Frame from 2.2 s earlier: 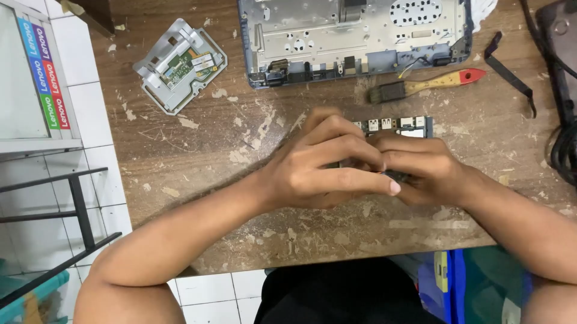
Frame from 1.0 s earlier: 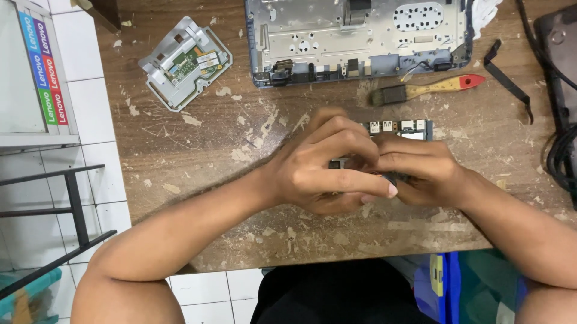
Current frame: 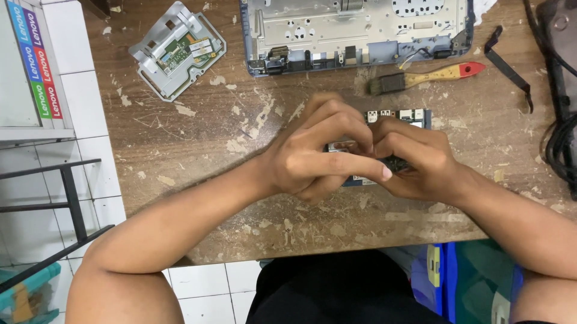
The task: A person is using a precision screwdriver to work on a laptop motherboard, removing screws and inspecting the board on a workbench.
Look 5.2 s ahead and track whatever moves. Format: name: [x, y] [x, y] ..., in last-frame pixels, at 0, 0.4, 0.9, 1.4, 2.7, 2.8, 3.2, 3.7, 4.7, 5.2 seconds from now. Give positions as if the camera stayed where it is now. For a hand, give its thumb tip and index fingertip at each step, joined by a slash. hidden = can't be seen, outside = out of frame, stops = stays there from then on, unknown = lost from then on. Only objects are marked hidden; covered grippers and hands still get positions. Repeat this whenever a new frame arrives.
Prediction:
green laptop motherboard: [372, 148] [372, 148] [372, 148] [369, 147] [394, 117] [398, 112] [396, 100] [403, 104] [407, 116] [406, 116]
orange and black screwdriver: [377, 160] [379, 145] [378, 135] [397, 105] [496, 49] [496, 49] [496, 46] [491, 38] stops
left hand: [356, 149]/[388, 167] [338, 135]/[376, 123] [336, 138]/[367, 109] [329, 195]/[334, 128] [349, 126]/[355, 113] [347, 117]/[352, 107] [349, 110]/[350, 94] [352, 122]/[324, 129] [350, 114]/[316, 130] [350, 122]/[317, 133]
right hand: [356, 167]/[381, 162] [366, 162]/[372, 136] [364, 156]/[361, 132] [381, 124]/[385, 103] [536, 46]/[501, 40] [532, 45]/[492, 44] [530, 42]/[503, 38] [514, 32]/[487, 32] [515, 29]/[494, 27] [513, 31]/[484, 36]

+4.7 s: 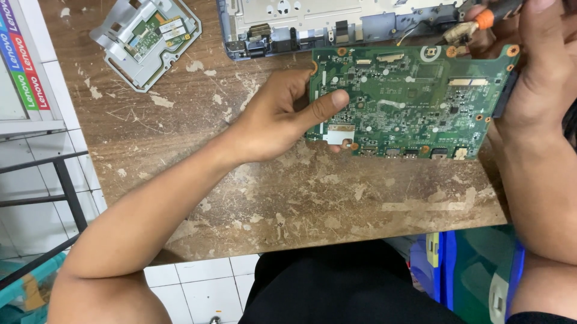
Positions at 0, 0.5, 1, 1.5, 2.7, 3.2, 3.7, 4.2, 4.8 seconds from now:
green laptop motherboard: [406, 103] [405, 103] [404, 99] [386, 122] [376, 128] [375, 129] [375, 129] [370, 128] [370, 129]
orange and black screwdriver: [505, 9] [501, 9] [515, 7] [486, 25] [489, 60] [484, 60] [474, 68] [413, 119] [391, 132]
left hand: [342, 102]/[305, 121] [343, 110]/[306, 123] [351, 118]/[355, 102] [344, 110]/[358, 116] [312, 133]/[343, 130] [324, 141]/[344, 130] [347, 145]/[346, 125] [340, 133]/[345, 128] [336, 137]/[343, 126]
right hand: outside outside/[497, 3] outside [508, 11]/outside [483, 40]/[499, 53] [479, 44]/[493, 52] [464, 66]/[485, 53] [383, 141]/[404, 110] [357, 152]/[381, 126]

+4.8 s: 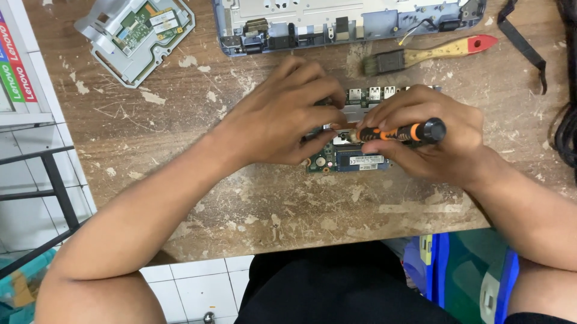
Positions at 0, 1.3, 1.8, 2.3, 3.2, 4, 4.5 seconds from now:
orange and black screwdriver: [392, 134] [373, 169] [369, 160] [364, 159] [361, 155] [365, 161] [365, 151]
left hand: [335, 137]/[342, 126] [378, 183]/[399, 184] [384, 186]/[380, 164] [364, 181]/[371, 165] [368, 179]/[377, 161] [377, 171]/[378, 167] [379, 173]/[386, 166]
right hand: [357, 154]/[383, 127] [370, 170]/[364, 157] [359, 166]/[367, 152] [361, 166]/[351, 137] [356, 156]/[354, 140] [355, 160]/[354, 140] [361, 151]/[357, 140]

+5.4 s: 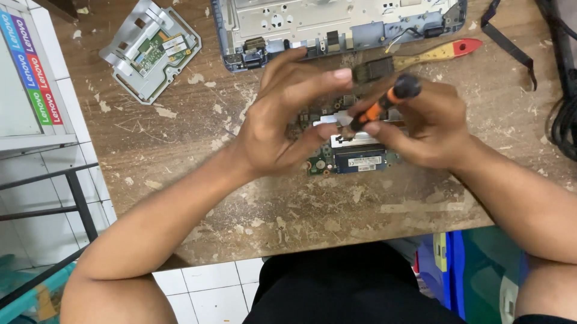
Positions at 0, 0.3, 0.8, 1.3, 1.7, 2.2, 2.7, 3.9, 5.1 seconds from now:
orange and black screwdriver: [379, 108] [416, 67] [419, 68] [418, 75] [408, 84] [403, 95] [436, 99] [430, 115] [378, 141]
left hand: [338, 128]/[342, 89] [347, 130]/[348, 111] [345, 121]/[342, 121] [343, 119]/[342, 117] [342, 116]/[347, 110] [349, 117]/[348, 118] [326, 96]/[332, 84] [330, 105]/[338, 99] [340, 136]/[348, 116]
right hand: [364, 130]/[366, 112] [402, 80]/[416, 57] [409, 71]/[419, 59] [409, 68]/[420, 72] [398, 81]/[410, 81] [386, 98]/[397, 89] [424, 103]/[456, 85] [405, 126]/[440, 107] [366, 143]/[352, 121]

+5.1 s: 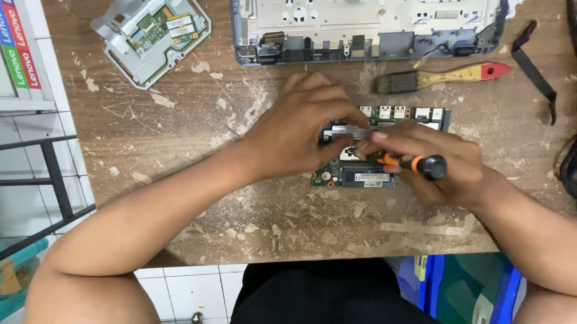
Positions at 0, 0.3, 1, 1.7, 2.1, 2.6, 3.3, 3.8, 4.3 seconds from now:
orange and black screwdriver: [401, 161] [376, 189] [395, 177] [395, 159] [396, 150] [388, 173] [401, 163] [396, 161] [390, 164]
left hand: [355, 146]/[366, 127] [353, 146]/[365, 126] [386, 180]/[404, 184] [389, 165]/[406, 148] [378, 153]/[403, 160] [390, 178]/[402, 182] [382, 159]/[402, 170] [377, 158]/[399, 165] [381, 169]/[391, 174]
right hand: [386, 161]/[377, 137] [366, 183]/[354, 170] [366, 176]/[381, 165] [367, 159]/[389, 147] [379, 156]/[374, 146] [367, 180]/[376, 158] [383, 167]/[380, 155] [373, 166]/[371, 156] [373, 166]/[368, 155]

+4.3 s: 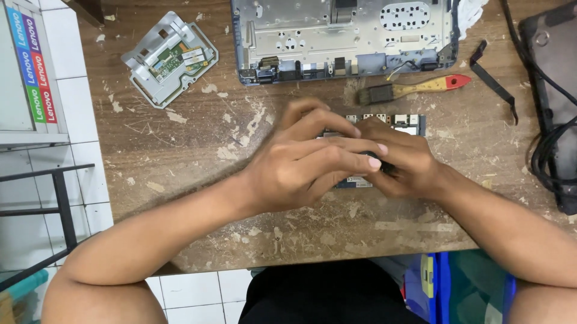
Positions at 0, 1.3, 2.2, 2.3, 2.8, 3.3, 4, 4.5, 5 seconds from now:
orange and black screwdriver: [371, 157] [367, 162] [396, 151] [420, 125] [434, 105] [428, 104] [418, 116] [415, 120] [413, 125]
left hand: [363, 163]/[369, 163] [368, 171]/[373, 168] [361, 161]/[372, 145] [351, 142]/[364, 123] [344, 166]/[360, 120] [343, 162]/[353, 131] [357, 148]/[359, 128] [353, 140]/[351, 128] [352, 138]/[348, 133]
right hand: [357, 162]/[352, 153] [349, 163]/[369, 165] [363, 160]/[377, 147] [385, 142]/[401, 126] [401, 110]/[415, 104] [395, 110]/[413, 101] [392, 125]/[409, 108] [389, 132]/[406, 112] [388, 140]/[409, 121]

